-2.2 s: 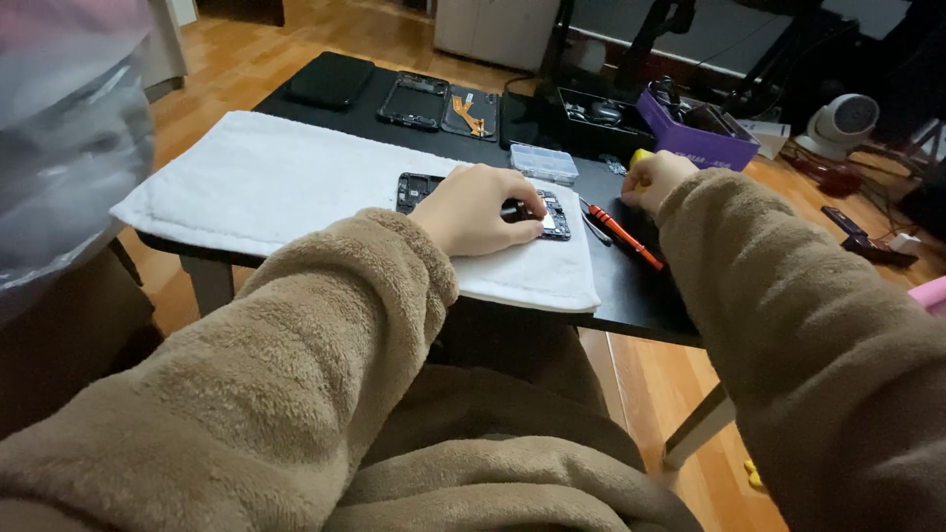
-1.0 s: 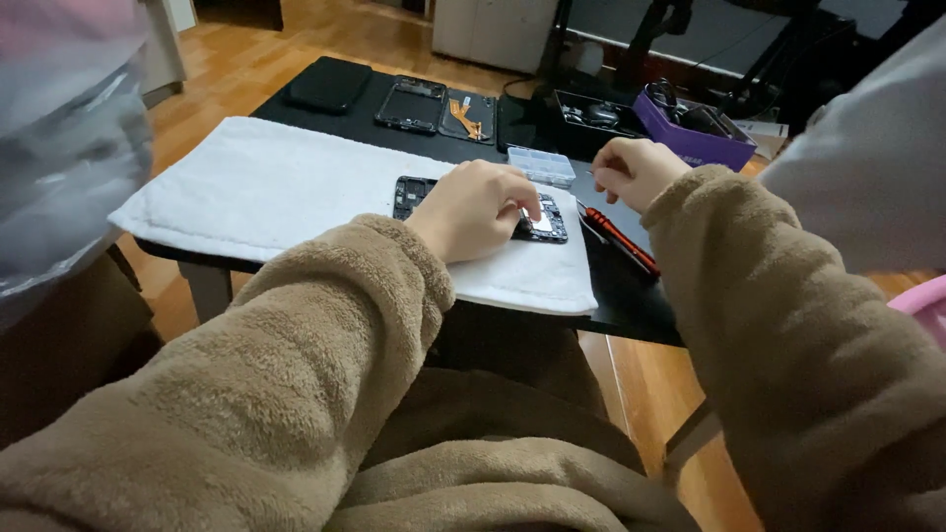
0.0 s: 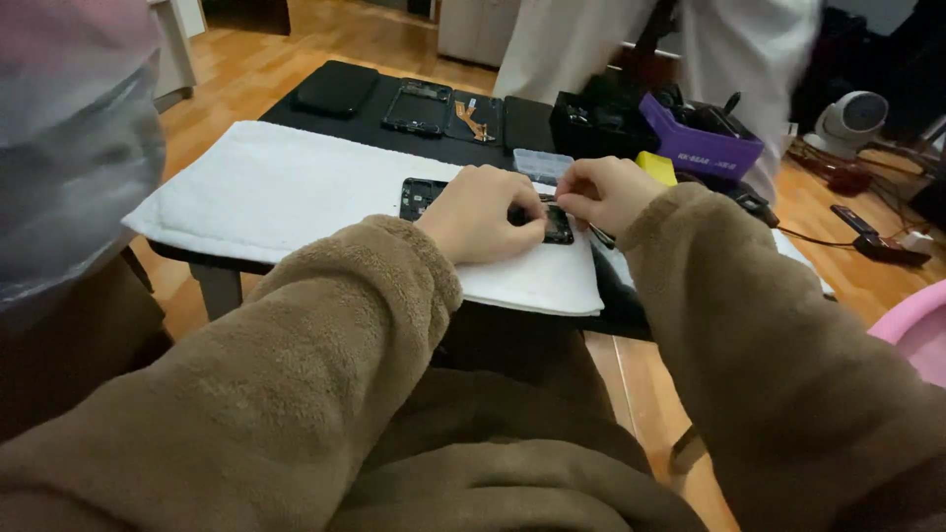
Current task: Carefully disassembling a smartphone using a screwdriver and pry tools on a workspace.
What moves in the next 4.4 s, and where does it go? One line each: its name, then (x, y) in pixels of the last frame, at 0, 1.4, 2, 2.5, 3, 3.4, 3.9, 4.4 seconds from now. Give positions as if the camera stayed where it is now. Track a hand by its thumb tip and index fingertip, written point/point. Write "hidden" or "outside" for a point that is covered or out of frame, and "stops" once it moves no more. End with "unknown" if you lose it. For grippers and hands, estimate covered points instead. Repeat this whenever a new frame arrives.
tiny black camera module: (556, 198) (519, 187) stops
left hand: (547, 224)/(544, 229) (512, 178)/(516, 147) stops
right hand: (563, 205)/(562, 204) (683, 219)/(683, 208) (553, 183)/(541, 163) (536, 196)/(526, 183) stops

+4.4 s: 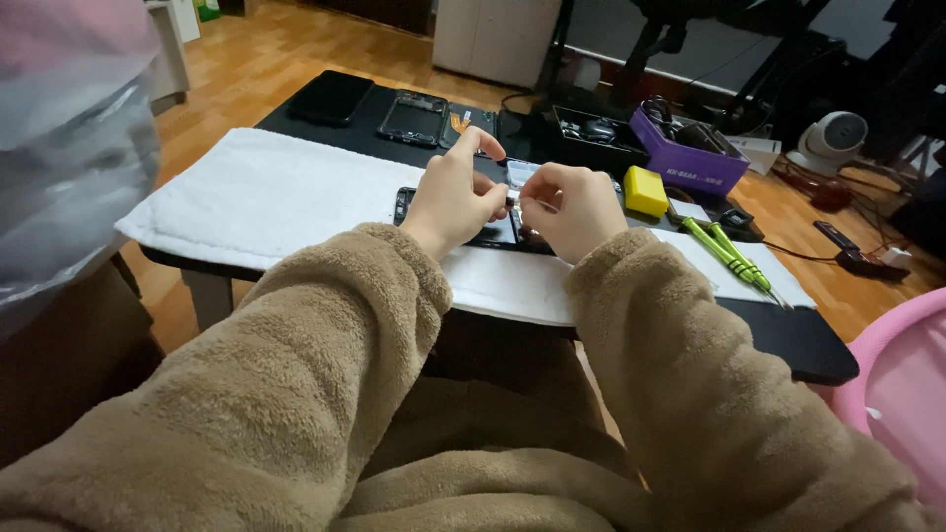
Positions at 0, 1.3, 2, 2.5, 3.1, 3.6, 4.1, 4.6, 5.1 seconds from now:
tiny black camera module: (510, 201) (510, 198) (511, 198) (514, 198) (542, 202) (556, 221) (551, 224) (544, 228) hidden
left hand: (502, 194)/(504, 158) (504, 190)/(505, 160) (503, 198)/(509, 164) (514, 204)/(519, 171) (494, 193)/(520, 182) (509, 222)/(539, 237) stops
right hand: (524, 206)/(520, 200) (532, 193)/(527, 184) (578, 210)/(568, 185) (518, 211)/(517, 187) (545, 215)/(542, 196) (563, 233)/(558, 213) (563, 233)/(551, 218) (565, 235)/(548, 225) (571, 235)/(545, 230)

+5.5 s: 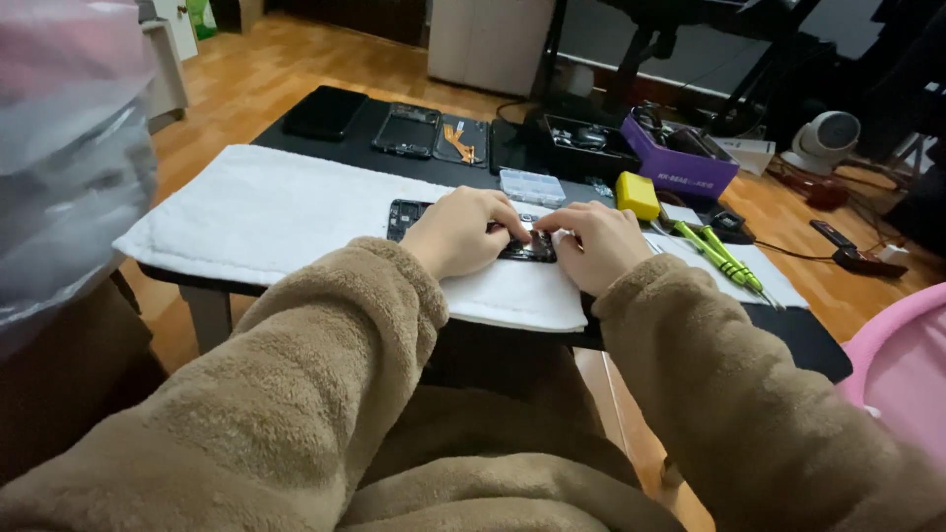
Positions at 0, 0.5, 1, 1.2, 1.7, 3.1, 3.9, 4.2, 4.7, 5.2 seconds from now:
small blue-green circuit board: (602, 188) (602, 188) (602, 188) (602, 188) (602, 188) (602, 188) (590, 191) (587, 192) (571, 144) (419, 200)
left hand: (505, 230)/(528, 242) (482, 207)/(504, 196) (467, 198)/(487, 182) (401, 143)/(444, 124) (464, 229)/(441, 191) (471, 242)/(438, 185) (415, 174)/(413, 166) (416, 182)/(414, 170) (413, 191)/(418, 172) (401, 171)/(419, 164)
right hand: (566, 239)/(538, 231) (557, 233)/(541, 230) (520, 236)/(515, 226) (515, 234)/(504, 226) (523, 235)/(514, 223) (502, 263)/(503, 220) (575, 195)/(583, 190) (582, 202)/(584, 196) (597, 163)/(574, 150) (454, 195)/(426, 162)

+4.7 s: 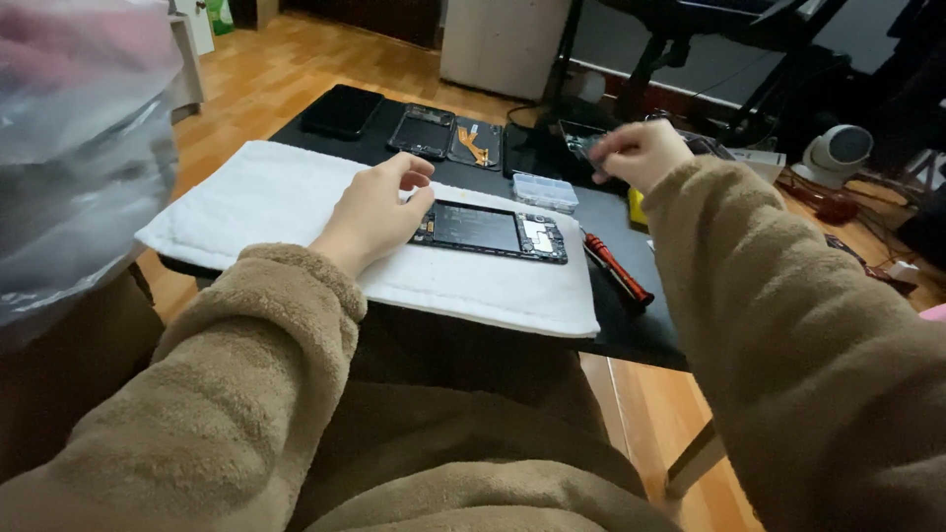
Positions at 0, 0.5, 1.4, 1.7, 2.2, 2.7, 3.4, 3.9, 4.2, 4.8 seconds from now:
small blue-green circuit board: (585, 149) (435, 200) (425, 177) (415, 207) (414, 220) stops
left hand: (428, 191)/(432, 172) (416, 171)/(434, 165) (415, 174)/(415, 150) (383, 155)/(400, 154) (346, 150)/(372, 148) (351, 154)/(377, 153) (414, 213)/(415, 192) (411, 204)/(410, 181) (387, 181)/(395, 163) (403, 222)/(408, 183)
right hand: (611, 168)/(588, 155) (468, 196)/(441, 163) (425, 207)/(434, 147) (420, 228)/(426, 187) (415, 248)/(414, 206) (414, 238)/(416, 208) (464, 215)/(428, 185) (462, 224)/(429, 206) (456, 225)/(427, 208) (424, 232)/(419, 212)

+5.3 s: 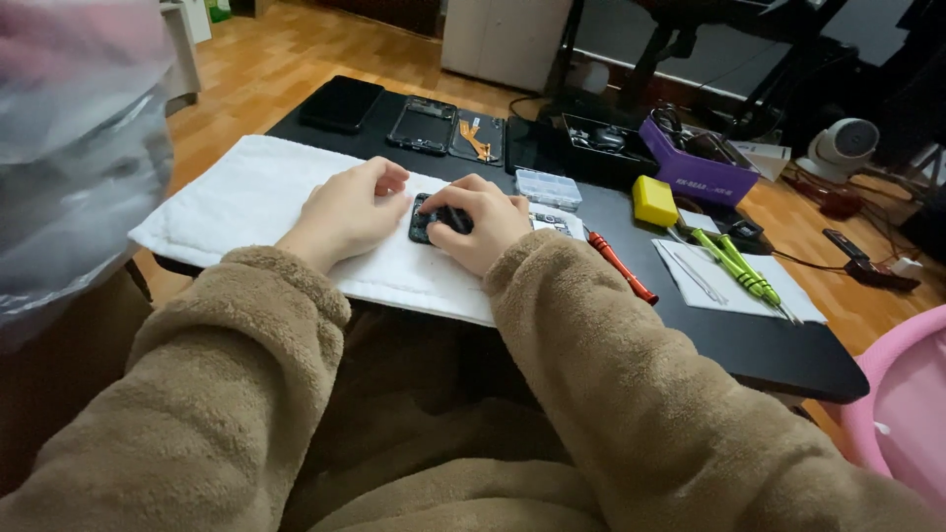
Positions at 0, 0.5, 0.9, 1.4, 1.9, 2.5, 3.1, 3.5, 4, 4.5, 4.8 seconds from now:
left hand: (402, 201)/(404, 179) (398, 198)/(404, 183) (406, 205)/(407, 185) (398, 198)/(403, 180) (377, 146)/(395, 164) (387, 121)/(425, 199) (354, 111)/(392, 201) (385, 208)/(392, 205) (391, 204)/(389, 204) (378, 175)/(376, 174) (387, 157)/(393, 168)
right hand: (431, 229)/(423, 212) (432, 229)/(423, 212) (423, 233)/(422, 213) (434, 223)/(430, 226) (438, 228)/(427, 229) (456, 210)/(434, 208) (475, 200)/(455, 213) (461, 192)/(442, 195) stops

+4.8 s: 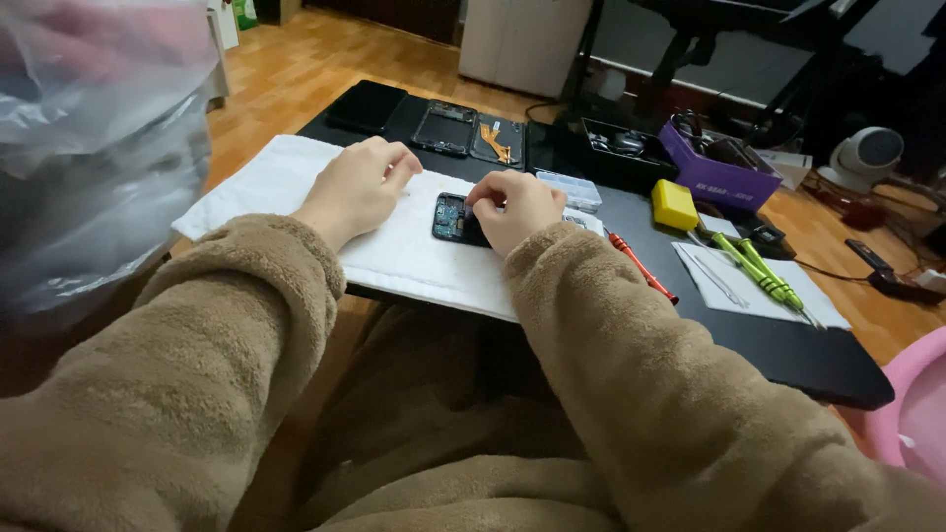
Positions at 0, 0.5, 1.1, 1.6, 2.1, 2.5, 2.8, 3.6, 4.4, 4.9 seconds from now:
small component with copper flex tab: hidden hidden hidden hidden hidden (510, 130) (506, 152) (499, 168) (454, 198) (453, 210)
left hand: (412, 160)/(417, 171) (431, 197)/(450, 193) (443, 220)/(448, 213) (442, 221)/(449, 211) (440, 217)/(450, 209) (444, 192)/(448, 190) (505, 143)/(510, 152) (488, 165)/(490, 153) (437, 196)/(450, 185) (441, 204)/(450, 188)
right hand: (484, 202)/(466, 201) (527, 171)/(517, 159) (521, 175)/(510, 160) (529, 176)/(510, 160) (529, 164)/(506, 157) (528, 136)/(498, 117) (531, 162)/(506, 125) (502, 174)/(504, 162) (464, 206)/(451, 192) (466, 203)/(457, 206)

